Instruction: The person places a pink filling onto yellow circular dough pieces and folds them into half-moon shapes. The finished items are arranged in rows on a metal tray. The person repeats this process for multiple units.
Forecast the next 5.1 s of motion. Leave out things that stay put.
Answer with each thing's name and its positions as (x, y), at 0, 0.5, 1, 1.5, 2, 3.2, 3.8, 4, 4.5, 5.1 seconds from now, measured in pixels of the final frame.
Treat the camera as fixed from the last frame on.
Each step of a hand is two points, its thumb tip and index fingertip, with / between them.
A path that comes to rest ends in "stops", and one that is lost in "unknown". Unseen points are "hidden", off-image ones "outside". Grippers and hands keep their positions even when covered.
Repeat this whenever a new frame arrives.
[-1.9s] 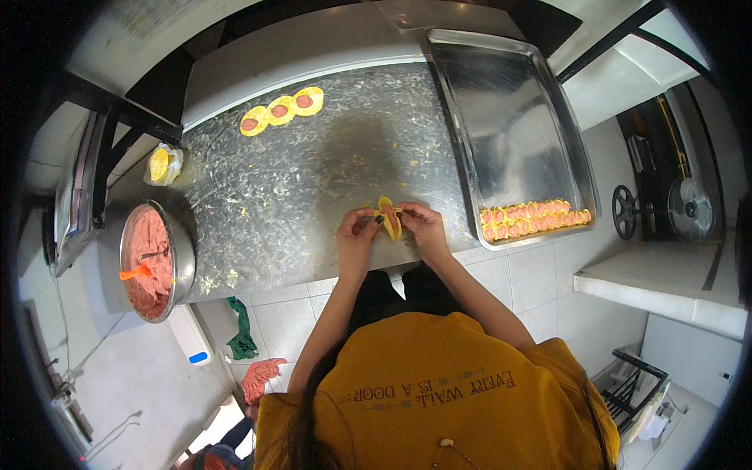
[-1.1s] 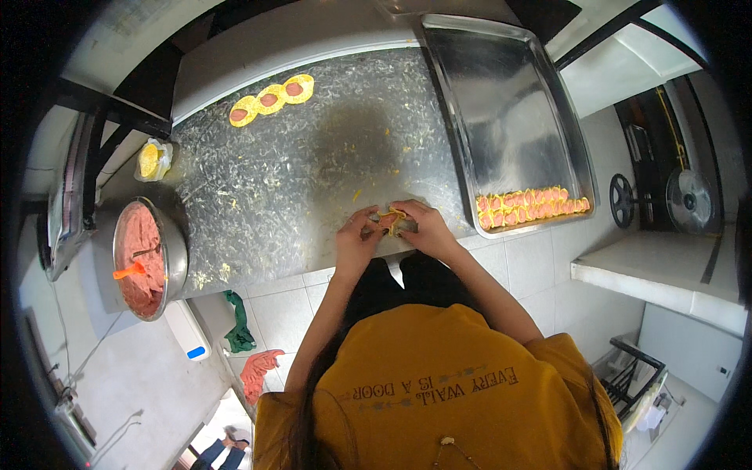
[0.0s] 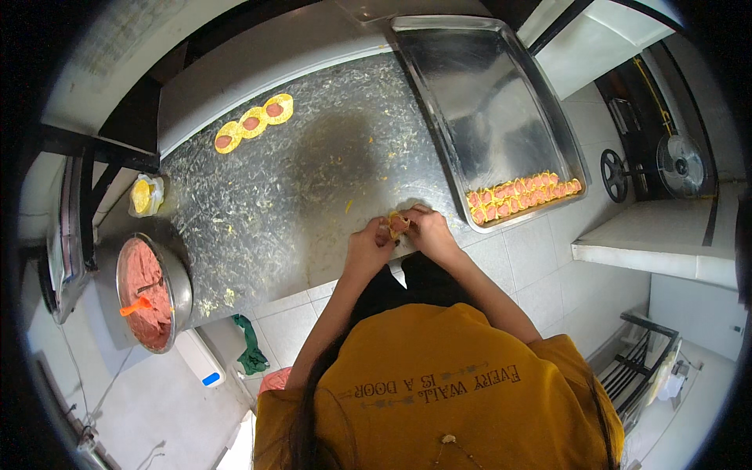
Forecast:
left hand: (391, 237)/(383, 221) (398, 225)/(392, 212) (399, 226)/(394, 212) (400, 225)/(394, 216) (399, 225)/(395, 213) (403, 224)/(395, 215) (400, 224)/(397, 209) (403, 223)/(403, 206) (405, 222)/(401, 212) (294, 185)/(294, 183)
right hand: (409, 226)/(402, 214) (412, 221)/(407, 210) (415, 217)/(404, 207) (412, 219)/(403, 203) (418, 219)/(407, 205) (416, 221)/(407, 206) (417, 219)/(410, 200) (418, 224)/(412, 203) (413, 218)/(405, 208) (407, 227)/(399, 210)

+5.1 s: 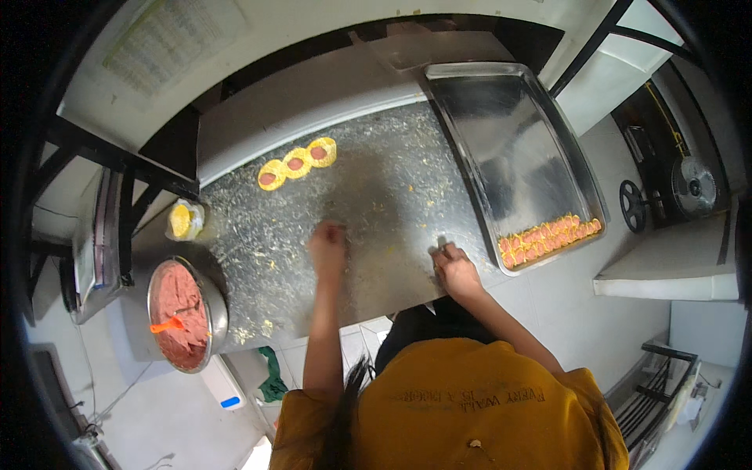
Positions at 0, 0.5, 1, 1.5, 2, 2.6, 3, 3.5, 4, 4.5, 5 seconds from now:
yellow dumpling wrapper with pink filling: (437, 256) (584, 207) (577, 210) (575, 216) stops
yellow dumpling wrapper with pink filling: (270, 176) (270, 176) (288, 216) (314, 220) (315, 225) (316, 224) (330, 229) (426, 250) (424, 248) (435, 247) (443, 264)
left hand: (335, 227)/(335, 226) (267, 186)/(258, 200) (276, 221)/(277, 220) (298, 230)/(299, 228) (301, 234)/(300, 233) (299, 232)/(299, 231) (310, 238)/(311, 229) (407, 255)/(407, 250) (413, 254)/(411, 243) (414, 260)/(407, 249) (426, 273)/(424, 263)
right hand: (441, 270)/(434, 254) (570, 216)/(570, 203) (570, 216)/(563, 207) (568, 218)/(560, 211) (568, 215)/(562, 209) (569, 212)/(563, 208) (538, 191)/(531, 177) (436, 239)/(429, 234) (433, 252)/(429, 241) (439, 262)/(435, 245) (445, 272)/(439, 253)

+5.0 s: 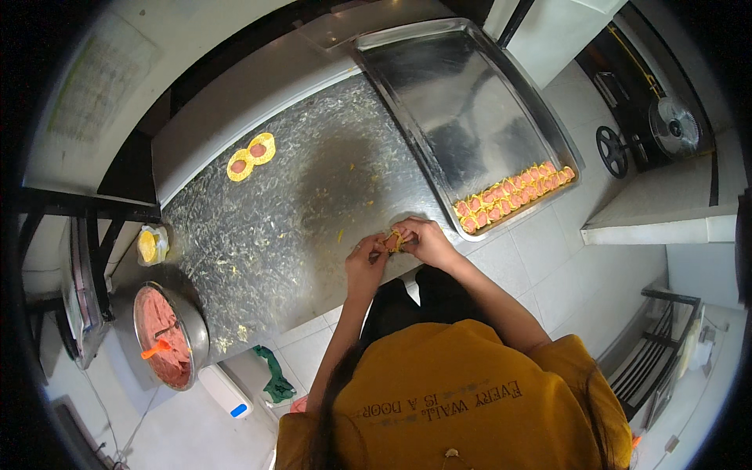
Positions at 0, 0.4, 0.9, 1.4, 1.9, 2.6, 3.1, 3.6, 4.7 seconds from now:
left hand: (385, 252)/(381, 242) (394, 248)/(382, 239) (394, 249)/(387, 236) (390, 252)/(388, 233) (392, 246)/(385, 235) (395, 247)/(388, 238) (395, 247)/(390, 233) (396, 247)/(392, 231) (254, 195)/(247, 197)

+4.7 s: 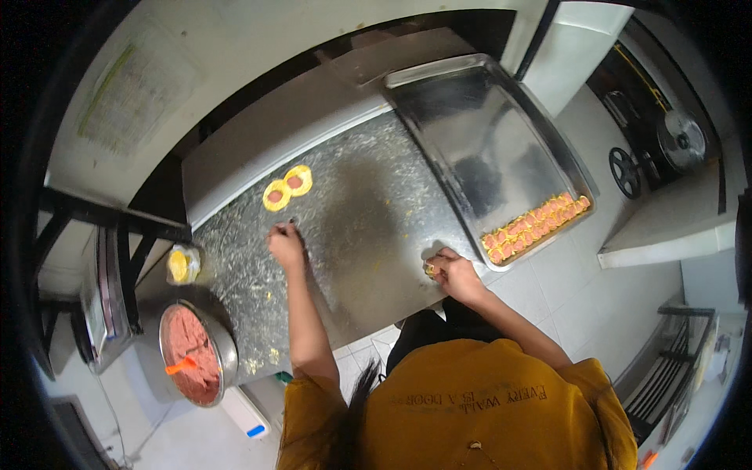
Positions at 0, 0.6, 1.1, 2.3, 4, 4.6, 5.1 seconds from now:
yellow dumpling wrapper with pink filling: (432, 269) (569, 185) (563, 196) (569, 194) stops
yellow dumpling wrapper with pink filling: (276, 195) (271, 198) (277, 209) (294, 234) (424, 277) stops
left hand: (288, 226)/(281, 228) (271, 209)/(261, 223) (274, 216)/(267, 227) (280, 238)/(286, 229) (407, 286)/(405, 275) (420, 284)/(415, 275) (420, 287)/(415, 278)
right hand: (438, 275)/(430, 261) (572, 190)/(565, 181) (567, 201)/(556, 193) (486, 196)/(477, 180) (431, 281)/(422, 265) (436, 276)/(422, 268) (436, 281)/(425, 271)

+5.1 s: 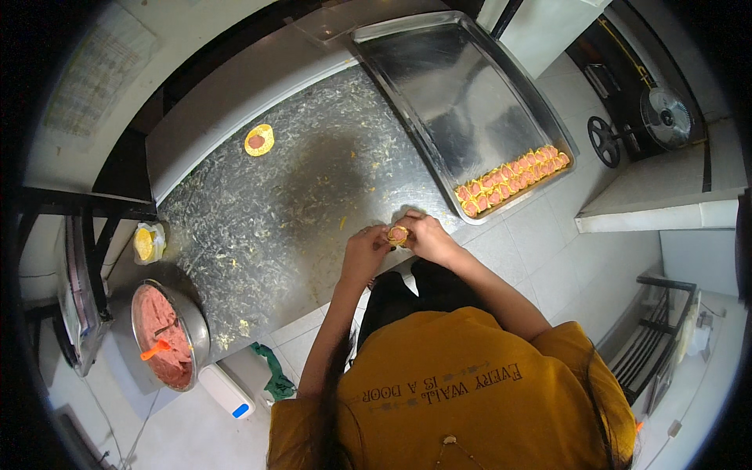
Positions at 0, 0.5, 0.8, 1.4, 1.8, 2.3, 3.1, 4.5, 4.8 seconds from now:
yellow dumpling wrapper with pink filling: (397, 236) (395, 238) (395, 238) (399, 235) (400, 235) (393, 229) (544, 137) (533, 140) (540, 142)
left hand: (391, 244)/(385, 235) (391, 244)/(384, 238) (390, 244)/(382, 236) (391, 244)/(386, 231) (395, 243)/(391, 229) (366, 243)/(361, 231) (359, 261)/(355, 256) (390, 213)/(389, 203) (429, 160)/(431, 152)
right hand: (408, 237)/(396, 227) (407, 241)/(394, 227) (407, 238)/(395, 227) (408, 235)/(399, 218) (406, 236)/(399, 222) (399, 244)/(390, 224) (549, 140)/(541, 136) (541, 146)/(531, 141) (538, 147)/(534, 143)

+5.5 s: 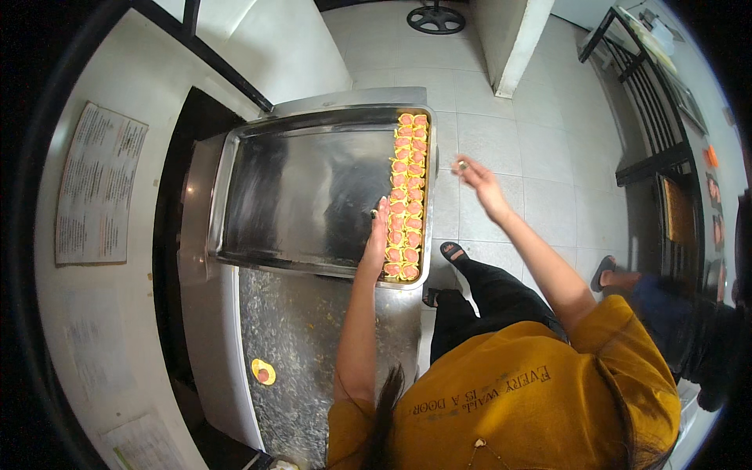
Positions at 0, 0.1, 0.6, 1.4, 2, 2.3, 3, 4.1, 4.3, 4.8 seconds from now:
right hand: (460, 168)/(453, 157) (441, 180)/(432, 175) (434, 178)/(424, 182) (429, 165)/(420, 173) (428, 162)/(420, 173) (427, 158)/(419, 168) (432, 148)/(423, 159) (392, 148)/(388, 156) (395, 151)/(391, 156) (389, 172)/(388, 177)

